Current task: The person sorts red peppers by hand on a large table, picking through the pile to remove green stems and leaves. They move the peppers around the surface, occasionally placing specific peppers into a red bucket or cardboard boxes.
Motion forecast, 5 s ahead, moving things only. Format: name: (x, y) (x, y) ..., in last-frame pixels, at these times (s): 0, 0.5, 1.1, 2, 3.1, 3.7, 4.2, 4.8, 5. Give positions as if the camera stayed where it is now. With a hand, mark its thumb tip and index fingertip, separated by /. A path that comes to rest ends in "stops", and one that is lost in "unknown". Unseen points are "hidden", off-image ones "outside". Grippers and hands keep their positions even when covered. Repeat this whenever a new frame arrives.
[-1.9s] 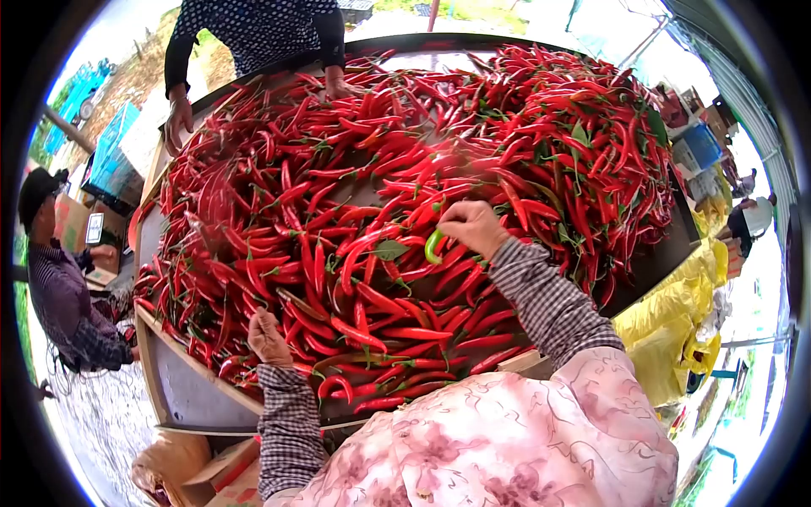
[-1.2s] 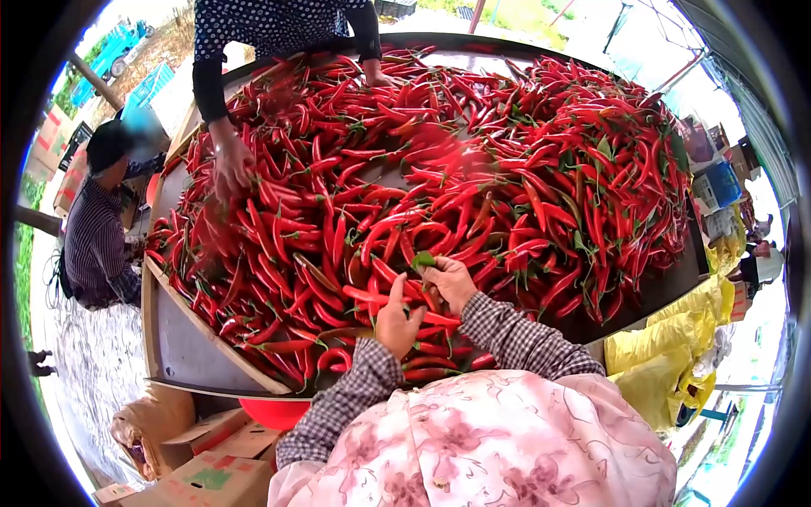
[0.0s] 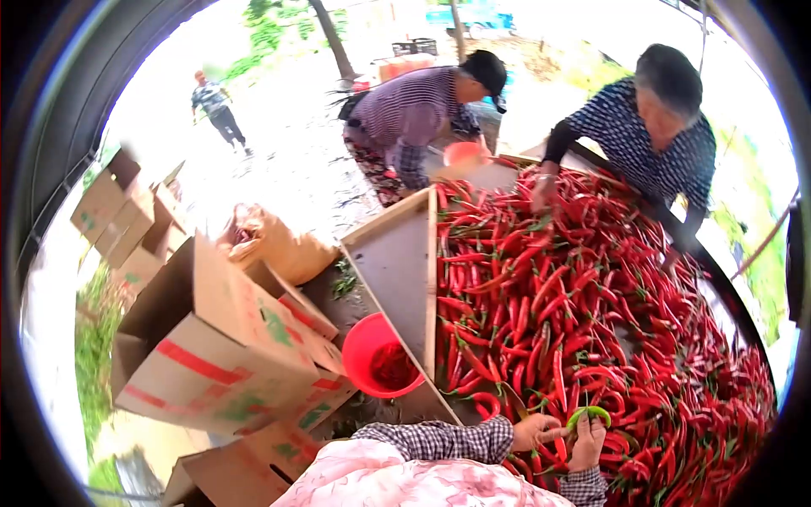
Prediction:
curved green pepper: (588, 413) (404, 364) hidden hidden hidden hidden hidden hidden hidden
bunch of green leaves and stems: hidden hidden hidden hidden (646, 490) (598, 435) (575, 443) (580, 439) (582, 437)
green leaf: hidden hidden hidden hidden hidden (643, 492) outside hidden hidden
heap of red peppers: (570, 349) (570, 349) (570, 349) (609, 433) (625, 446) stops
left hand: (564, 434)/(561, 433) (409, 381)/(411, 391) (446, 445)/(437, 446) (548, 451)/(573, 434) (543, 390)/(568, 380) (603, 440)/(600, 455) (590, 428)/(592, 438) (588, 447)/(587, 462) (599, 434)/(603, 444)
right hand: (585, 413)/(575, 415) (519, 408)/(519, 407) (502, 428)/(497, 435) (656, 458)/(671, 467) (638, 500)/(641, 502) (592, 448)/(597, 444) outside (574, 453)/(585, 448) (582, 439)/(588, 442)

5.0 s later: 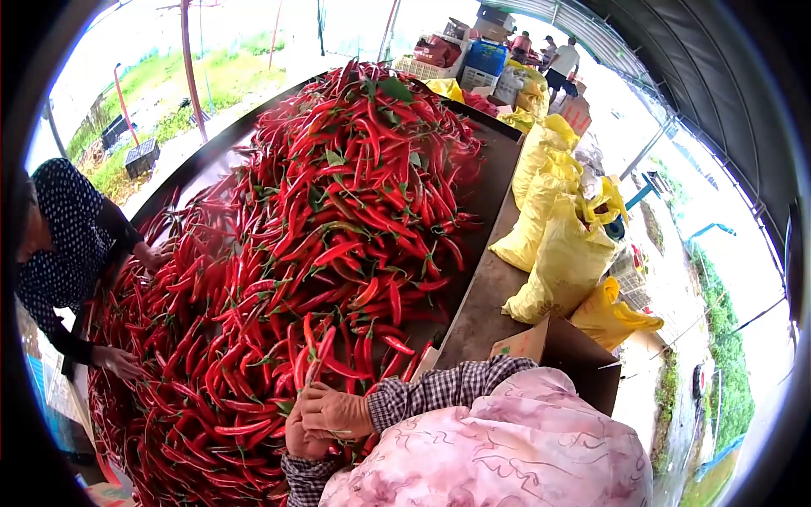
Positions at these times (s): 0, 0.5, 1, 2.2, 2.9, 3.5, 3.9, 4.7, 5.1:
bunch of green leaves and stems: (307, 421) (300, 426) (316, 433) hidden (316, 441) (311, 412) stops
heap of red peppers: (310, 355) (307, 363) (319, 359) (324, 363) (325, 350) (325, 358) (333, 353) (358, 320) (356, 322)
left hand: (299, 399)/(309, 387) (318, 426)/(317, 435) (338, 433)/(337, 441) (265, 461)/(274, 475) (320, 435)/(311, 430) (316, 420)/(298, 402) (313, 413)/(298, 401) stops
right hand: (306, 432)/(308, 424) (342, 408)/(297, 384) (362, 406)/(341, 394) (348, 346)/(332, 333) (361, 364)/(341, 328) (385, 377)/(383, 374) (376, 345)/(375, 307) (417, 268)/(432, 234) (397, 293)/(406, 259)

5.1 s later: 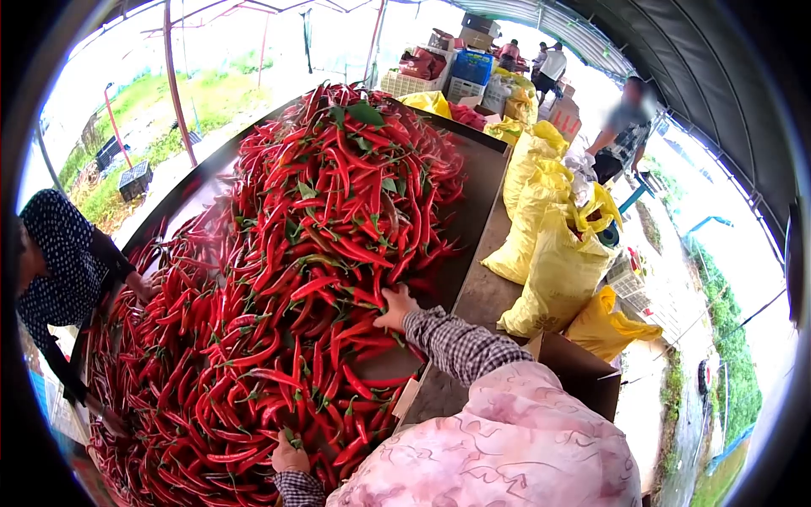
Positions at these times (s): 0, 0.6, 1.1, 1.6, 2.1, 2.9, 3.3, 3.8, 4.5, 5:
bunch of green leaves and stems: (293, 439) (297, 441) (272, 456) hidden hidden hidden (224, 478) (226, 439) (232, 449) (265, 469)
heap of red peppers: (336, 355) (312, 377) (310, 396) (319, 380) (268, 404) (154, 410) (187, 439) stops
long thin pepper stem: hidden hidden hidden hidden hidden hidden hidden (259, 383) (247, 414) (256, 445)
left hand: (296, 437)/(286, 434) (301, 441)/(288, 435) (275, 453)/(269, 449) (371, 437)/(367, 421) (320, 460)/(318, 452) (199, 432)/(193, 425) (243, 472)/(239, 467) (226, 430)/(240, 426) (226, 434)/(240, 429) (267, 456)/(279, 469)
right hand: (376, 324)/(385, 289) (351, 392)/(333, 361) (342, 376)/(337, 352) (346, 323)/(361, 321) (284, 368)/(281, 375) (137, 392)/(137, 364) (221, 420)/(195, 390) (230, 362)/(217, 365) (241, 397)/(235, 397) (247, 399)/(253, 388)

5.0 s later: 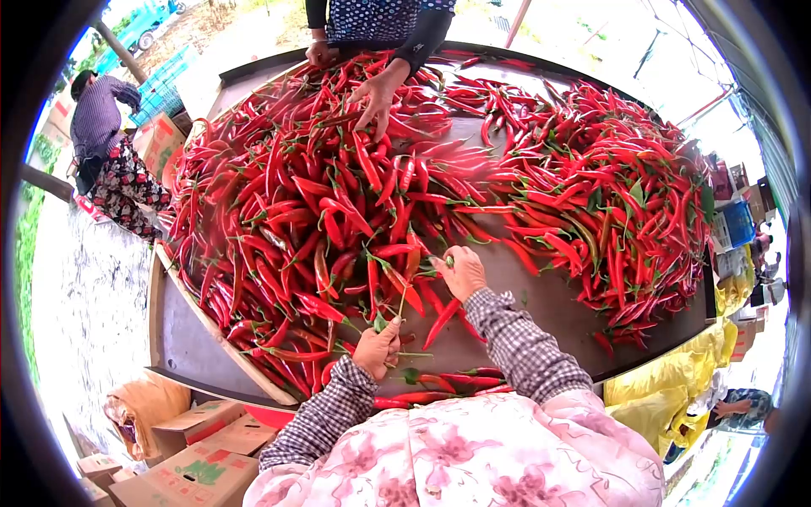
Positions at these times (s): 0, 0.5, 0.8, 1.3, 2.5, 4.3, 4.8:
bunch of green leaves and stems: (383, 324) (384, 327) (394, 336) (325, 328) hidden hidden hidden
heap of red peppers: (329, 228) (329, 228) (329, 228) (329, 228) (371, 216) (351, 200) (351, 200)
long thin pepper stem: (403, 302) (413, 347) hidden hidden hidden hidden hidden
left hand: (399, 319)/(394, 338) (395, 315)/(412, 322) (393, 320)/(412, 318) (339, 319)/(340, 330) (281, 235)/(269, 208) unknown
right hand: (436, 261)/(449, 258) (436, 284)/(436, 288) (395, 347)/(397, 318) (448, 197)/(475, 178) (435, 234)/(438, 208) unknown

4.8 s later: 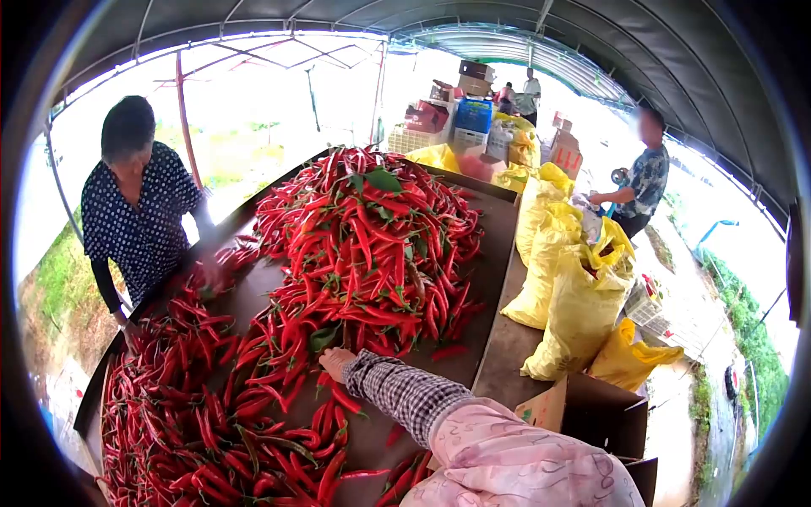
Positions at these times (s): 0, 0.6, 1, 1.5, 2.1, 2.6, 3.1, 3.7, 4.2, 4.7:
left hand: (216, 506)/(209, 506) outside outside outside outside outside outside outside outside outside

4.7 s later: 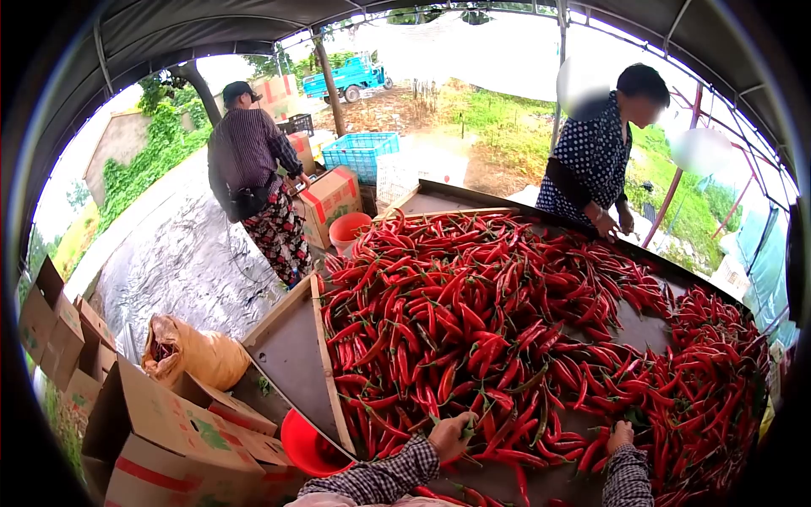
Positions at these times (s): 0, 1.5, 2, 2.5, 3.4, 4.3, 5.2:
bunch of green leaves and stems: (468, 430) (492, 444) (454, 424) (427, 430) stops
left hand: (470, 434)/(476, 417) (506, 446)/(510, 442) (469, 421)/(467, 433) (428, 436)/(423, 425) (428, 439)/(423, 425) (429, 444)/(428, 430) (424, 434)/(423, 424)
right hand: (613, 439)/(617, 429) (509, 457)/(507, 453) (544, 457)/(560, 440) (548, 476)/(575, 449) (546, 476)/(574, 449) (543, 476)/(572, 446) (555, 467)/(561, 464)

